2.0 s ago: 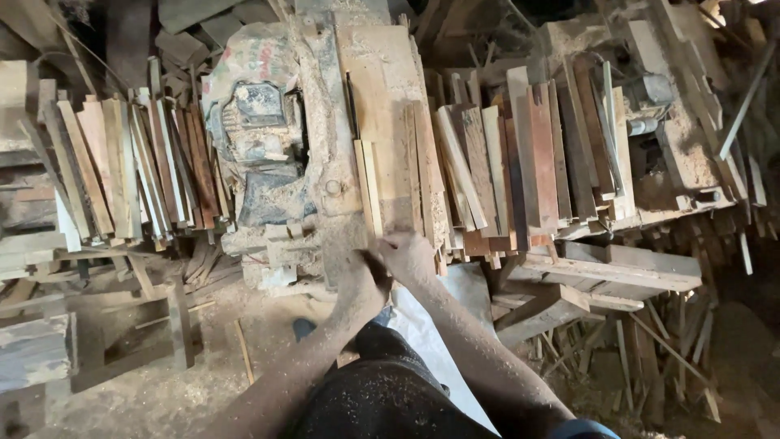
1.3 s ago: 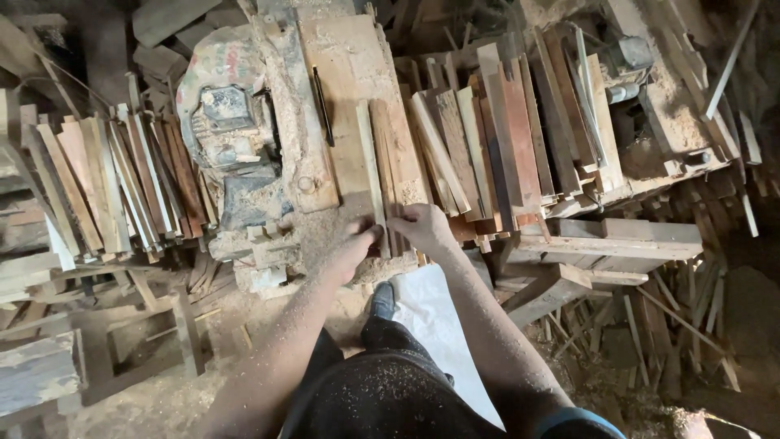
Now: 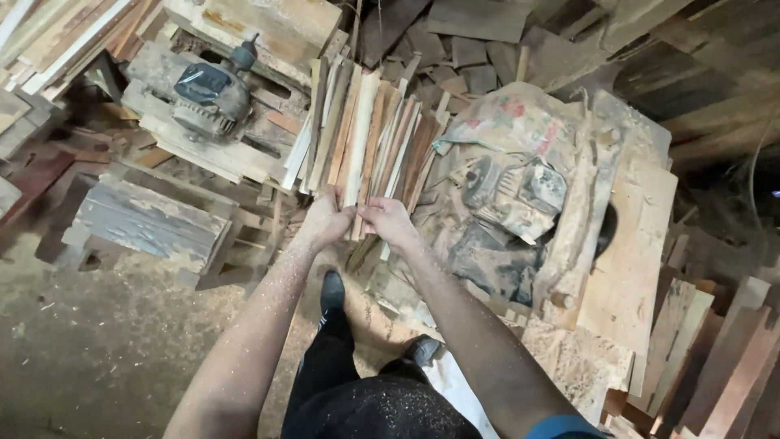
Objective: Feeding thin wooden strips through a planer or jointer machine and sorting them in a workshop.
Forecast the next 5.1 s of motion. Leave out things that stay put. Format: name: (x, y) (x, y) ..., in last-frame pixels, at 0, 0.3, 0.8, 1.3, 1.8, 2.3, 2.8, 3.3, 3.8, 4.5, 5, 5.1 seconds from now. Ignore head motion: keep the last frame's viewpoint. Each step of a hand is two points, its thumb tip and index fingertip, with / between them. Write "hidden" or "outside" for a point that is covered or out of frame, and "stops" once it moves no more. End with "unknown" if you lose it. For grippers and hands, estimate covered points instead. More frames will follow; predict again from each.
bunch of pale and tan wooden strips: (362, 146) (360, 118) (344, 125) stops
weathered dark-streaked wooden slat: (662, 341) (662, 341) (662, 341) (662, 341) (662, 341) (661, 326) (655, 323) (662, 347) (598, 353) (559, 327) (564, 318) (564, 316)
left hand: (358, 210)/(345, 199) (346, 173)/(334, 159) (385, 198)/(385, 172) (551, 314)/(588, 280) (610, 370)/(643, 347) (620, 382)/(640, 355) (637, 383)/(656, 363) (658, 366)/(629, 341) (603, 385)/(591, 372) (556, 372)/(551, 348) (526, 393)/(548, 364) (523, 396)/(543, 366)
right hand: (359, 207)/(359, 204) (349, 173)/(354, 172) (384, 193)/(396, 169) (570, 298)/(601, 274) (617, 349)/(635, 342) (614, 353)/(621, 353) (617, 350)/(623, 352) (639, 367)/(622, 364) (584, 315)/(591, 309) (552, 303)/(559, 296) (554, 298)/(559, 291) (553, 295)/(558, 289)

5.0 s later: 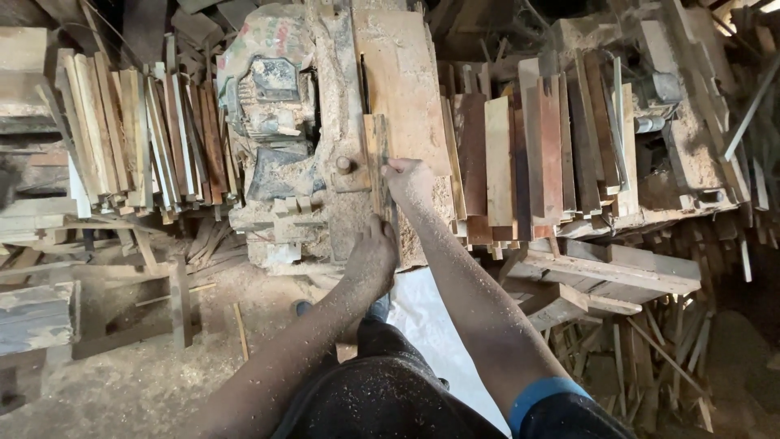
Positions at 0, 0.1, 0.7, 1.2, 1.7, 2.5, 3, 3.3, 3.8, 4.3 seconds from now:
weathered dark-streaked wooden slat: (380, 180) (381, 179) (378, 154) (375, 115) (376, 131) (400, 138) (383, 191) (383, 192) (381, 180) (379, 154)
left hand: (384, 263)/(386, 227) (383, 267)/(386, 232) (378, 240)/(380, 206) (376, 197)/(379, 176) (385, 213)/(375, 181) (389, 213)/(383, 193) (394, 267)/(375, 223) (391, 276)/(378, 226) (387, 265)/(378, 221) (393, 233)/(383, 191)
right hand: (379, 172)/(385, 164) (378, 170)/(383, 163) (380, 169)/(384, 161) (382, 158)/(386, 155) (388, 173)/(387, 169) (403, 136)/(406, 153) (381, 182)/(383, 180) (378, 178)/(380, 175) (380, 173)/(380, 171) (378, 186)/(379, 185)

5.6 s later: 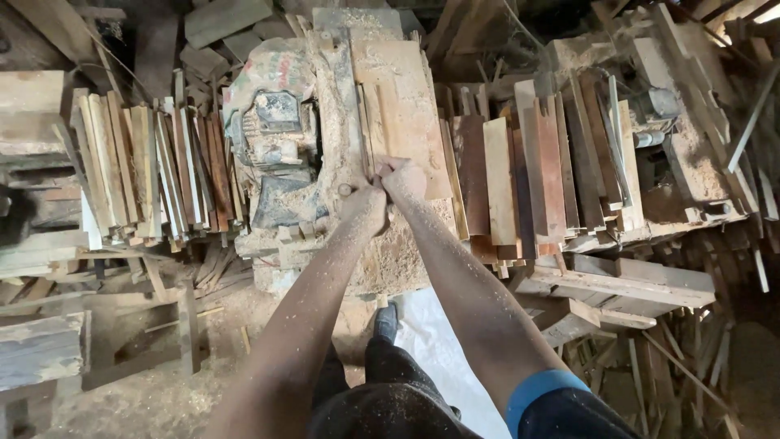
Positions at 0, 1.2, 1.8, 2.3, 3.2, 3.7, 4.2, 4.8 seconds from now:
weathered dark-streaked wooden slat: (372, 138) (440, 184) (395, 209) (394, 207) (429, 167) (389, 217) (376, 208) (373, 180)
left hand: (380, 218)/(376, 189) (434, 212)/(421, 218) (398, 254)/(387, 241) (398, 250)/(390, 240) (404, 226)/(416, 225) (402, 275)/(391, 271) (402, 289)/(370, 244) (383, 267)/(377, 223)
right hand: (369, 172)/(369, 169) (439, 196)/(441, 196) (373, 207)/(382, 207) (398, 190)/(395, 190) (432, 147)/(434, 152) (388, 205)/(389, 200) (374, 203)/(376, 198) (370, 179)/(369, 178)

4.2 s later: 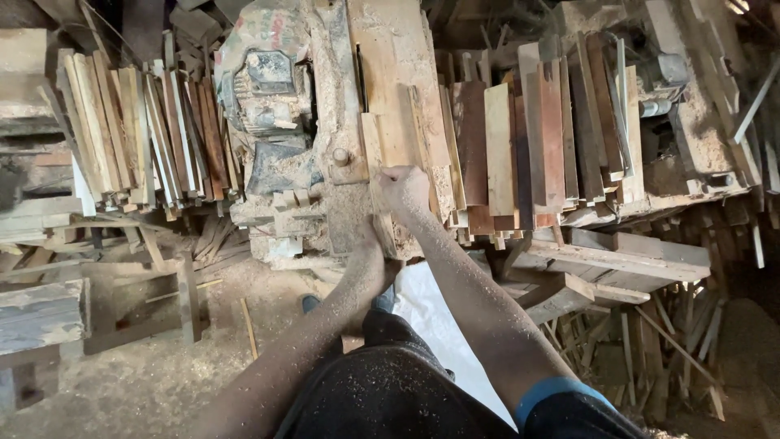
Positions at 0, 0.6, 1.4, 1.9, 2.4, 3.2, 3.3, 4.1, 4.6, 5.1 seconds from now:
weathered dark-streaked wooden slat: (377, 183) (374, 154) (368, 116) (365, 92) (374, 157) (385, 172) (384, 189) (373, 169) (369, 137) (369, 106)
left hand: (402, 264)/(370, 219) (383, 242)/(378, 198) (378, 198)/(375, 167) (379, 174)/(370, 142) (385, 225)/(375, 226) (390, 220)/(385, 212) (393, 231)/(383, 220) (385, 259)/(374, 201) (383, 218)/(376, 170) (383, 185)/(375, 146)
right hand: (375, 179)/(376, 174) (370, 153)/(370, 152) (372, 160)/(372, 158) (369, 138)/(368, 136) (390, 207)/(388, 207) (377, 155)/(383, 166) (374, 175)/(381, 181) (364, 160)/(373, 156) (371, 157)/(374, 157) (379, 148)/(376, 147)

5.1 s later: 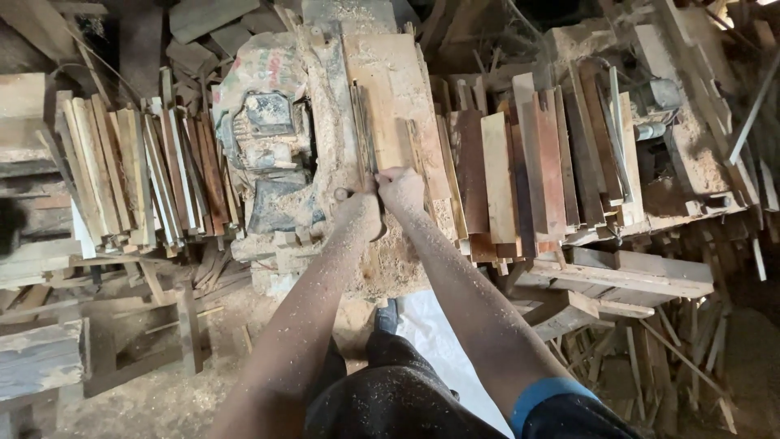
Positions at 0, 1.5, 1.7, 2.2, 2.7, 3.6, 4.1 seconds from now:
weathered dark-streaked wooden slat: (363, 140) (343, 184) (247, 175) (101, 187) (91, 166) hidden hidden
thin tan wooden strip: (418, 168) (352, 194) (247, 186) (114, 193) (90, 160) hidden hidden
pale yellow wooden board: (497, 178) (497, 178) (497, 178) (497, 178) (497, 178) (497, 178) (491, 160)
left hand: (380, 218)/(370, 179) (355, 257)/(344, 232) (276, 247)/(262, 225) (140, 246)/(128, 239) (140, 229)/(123, 213) (364, 204)/(358, 172) (476, 218)/(469, 191)
right hand: (374, 180)/(371, 179) (350, 242)/(353, 226) (278, 232)/(280, 214) (158, 223)/(170, 213) (141, 211)/(153, 204) (359, 174)/(377, 154) (489, 214)/(497, 191)

